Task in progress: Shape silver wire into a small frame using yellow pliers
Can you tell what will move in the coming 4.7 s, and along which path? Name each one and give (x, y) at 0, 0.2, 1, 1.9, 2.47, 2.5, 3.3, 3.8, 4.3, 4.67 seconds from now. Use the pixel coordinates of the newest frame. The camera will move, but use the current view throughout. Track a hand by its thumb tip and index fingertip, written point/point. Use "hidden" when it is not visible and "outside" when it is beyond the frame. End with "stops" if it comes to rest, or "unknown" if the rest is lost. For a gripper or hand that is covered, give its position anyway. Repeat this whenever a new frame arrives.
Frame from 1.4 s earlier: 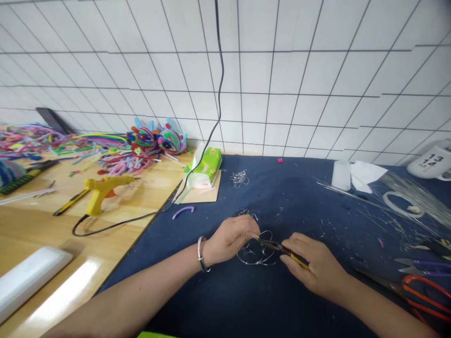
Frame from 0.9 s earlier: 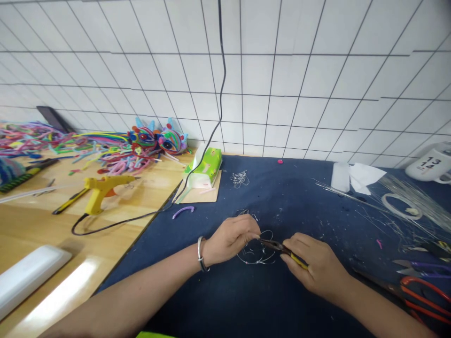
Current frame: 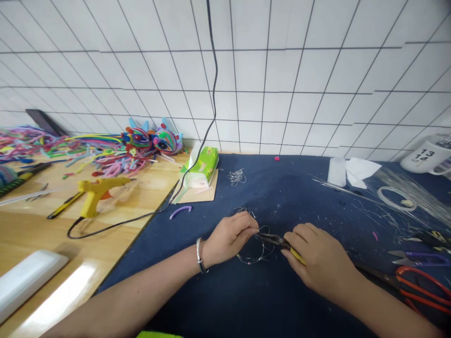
yellow-handled pliers: (285, 244) (281, 238) (267, 239) (257, 234) (253, 234) (253, 234) (276, 229) (270, 233) (278, 222) (281, 220)
silver wire frame: (254, 246) (253, 241) (250, 244) (248, 245) (247, 244) (247, 244) (245, 239) (241, 244) (241, 237) (240, 235)
left hand: (255, 229)/(257, 234) (250, 222)/(252, 225) (248, 222)/(248, 228) (246, 224)/(249, 226) (245, 225)/(251, 225) (245, 225)/(251, 224) (240, 221)/(248, 224) (241, 225)/(248, 230) (243, 217)/(245, 221) (242, 216)/(244, 221)
right hand: (289, 250)/(288, 244) (287, 247)/(286, 237) (286, 247)/(276, 237) (278, 238)/(277, 244) (275, 239)/(273, 241) (275, 239)/(273, 241) (277, 240)/(285, 235) (271, 242)/(279, 237) (279, 232)/(283, 225) (281, 225)/(285, 222)

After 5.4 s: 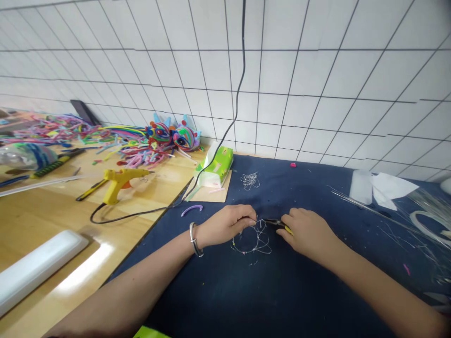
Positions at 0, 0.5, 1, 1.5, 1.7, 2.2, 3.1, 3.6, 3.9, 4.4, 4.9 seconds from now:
yellow-handled pliers: (281, 224) (281, 227) (285, 225) (288, 226) (290, 226) (290, 228) (290, 227) (287, 225) (280, 231) (288, 228) (289, 234)
silver wire frame: (250, 238) (254, 238) (252, 238) (252, 237) (252, 236) (254, 235) (254, 237) (246, 234) (245, 234) (246, 230) (248, 226)
left hand: (253, 220)/(255, 226) (254, 219)/(256, 226) (253, 220)/(254, 226) (252, 219)/(253, 224) (254, 219)/(255, 223) (254, 218)/(256, 222) (254, 220)/(255, 225) (247, 217)/(247, 223) (243, 217)/(245, 223) (244, 213)/(246, 219) (246, 208)/(246, 213)
right hand: (281, 229)/(287, 227) (283, 232)/(288, 231) (286, 231)/(292, 229) (289, 232)/(293, 229) (292, 232)/(295, 229) (293, 234)/(294, 232) (292, 234)/(294, 231) (287, 231)/(290, 226) (282, 237)/(285, 231) (289, 234)/(290, 230) (289, 239)/(289, 243)

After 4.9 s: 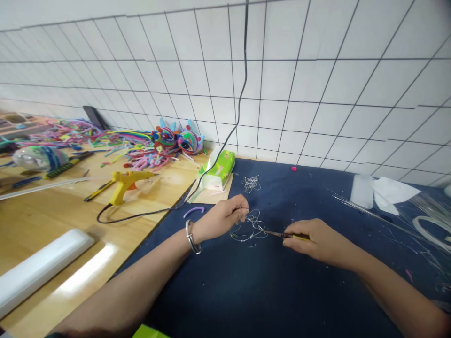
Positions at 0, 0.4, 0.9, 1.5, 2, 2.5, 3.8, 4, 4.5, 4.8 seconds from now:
yellow-handled pliers: (288, 236) (290, 235) (292, 231) (292, 227) (287, 236) (286, 236) (295, 241) (293, 242) (289, 243) (288, 243)
right hand: (287, 241)/(287, 245) (294, 238)/(304, 251) (292, 234)/(302, 246) (294, 230)/(297, 239) (288, 239)/(294, 250) (287, 240)/(291, 248) (298, 248)/(301, 245) (297, 249)/(301, 245) (302, 239)/(295, 237) (303, 238)/(293, 236)

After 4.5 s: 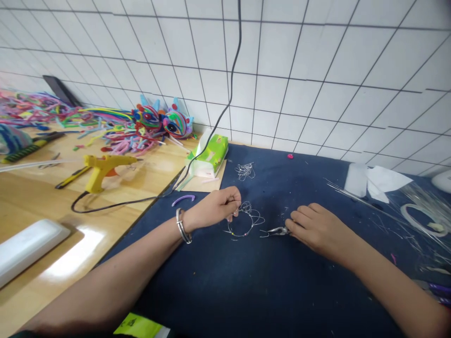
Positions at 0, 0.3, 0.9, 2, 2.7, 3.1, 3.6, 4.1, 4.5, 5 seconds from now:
yellow-handled pliers: (284, 231) (283, 231) (279, 229) (287, 224) (291, 225) (292, 228) stops
silver wire frame: (245, 220) (245, 221) (246, 223) (248, 231) (254, 237) (254, 240) (251, 234) stops
left hand: (240, 204)/(239, 206) (239, 206)/(239, 209) (239, 208)/(240, 211) (244, 217)/(244, 219) (250, 229)/(250, 227) (247, 230)/(249, 227) (247, 223)/(249, 220) (250, 221)/(249, 219) stops
right hand: (297, 228)/(289, 226) (298, 227)/(288, 224) (295, 230)/(282, 226) (296, 230)/(290, 220) (298, 228)/(297, 223) (299, 233)/(298, 227) stops

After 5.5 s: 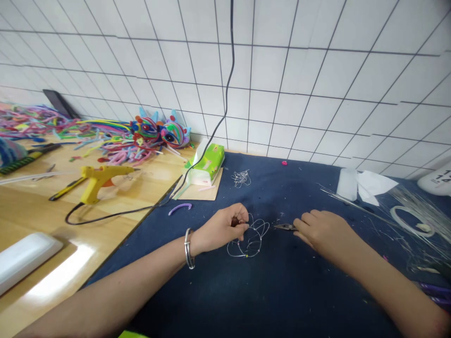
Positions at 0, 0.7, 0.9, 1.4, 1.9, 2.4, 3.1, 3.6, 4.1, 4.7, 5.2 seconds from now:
yellow-handled pliers: (292, 227) (289, 229) (290, 225) (291, 229) (290, 230) (283, 231) (293, 228) (290, 227) (302, 249) (295, 237) (285, 235)
silver wire frame: (249, 238) (249, 236) (251, 236) (253, 236) (252, 238) (251, 239) (250, 235) (249, 232) (249, 230) (246, 228) (245, 229)
left hand: (248, 225)/(245, 223) (251, 223)/(251, 210) (253, 222)/(254, 213) (251, 224)/(253, 223) (254, 231)/(246, 228) (252, 233)/(244, 228) (248, 230)/(243, 226) (249, 226)/(244, 222) (248, 223)/(244, 220) stops
right hand: (299, 229)/(302, 230) (294, 233)/(296, 231) (296, 230)/(297, 228) (297, 234)/(299, 232) (296, 235)/(295, 232) (292, 236)/(294, 236) (308, 234)/(306, 236) (297, 231)/(299, 232) (302, 240)/(304, 261) (297, 236)/(304, 253) (288, 243)/(290, 237)

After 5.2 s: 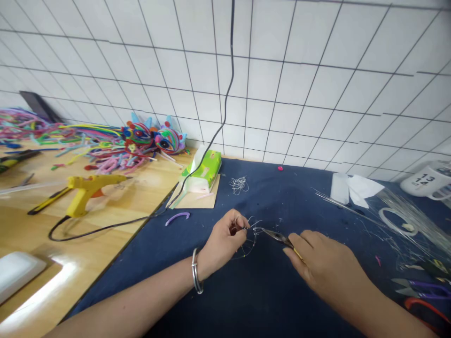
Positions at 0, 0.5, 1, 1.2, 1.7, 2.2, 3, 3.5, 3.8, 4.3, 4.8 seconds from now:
yellow-handled pliers: (288, 242) (282, 240) (284, 241) (283, 241) (285, 242) (285, 243) (288, 240) (286, 250) (285, 249) stops
silver wire frame: (248, 238) (248, 238) (249, 240) (249, 241) (250, 241) (250, 244) (251, 246) (251, 249) (251, 249) (248, 252) (250, 254)
left hand: (245, 233)/(243, 228) (246, 232)/(246, 229) (248, 234)/(249, 230) (248, 233)/(248, 229) (251, 234)/(250, 231) (251, 236)/(250, 233) (250, 241)/(254, 238) (253, 242)/(254, 242) (251, 241)/(254, 241) (248, 244)/(249, 246) (245, 245)/(248, 244)
right hand: (290, 250)/(291, 244) (286, 246)/(288, 246) (288, 247)/(290, 248) (288, 249)/(290, 250) (289, 249)/(292, 251) (289, 248)/(293, 250) (292, 245)/(297, 248) (289, 252)/(293, 255) (289, 253)/(293, 257) (286, 255)/(289, 257) (285, 255)/(288, 259)

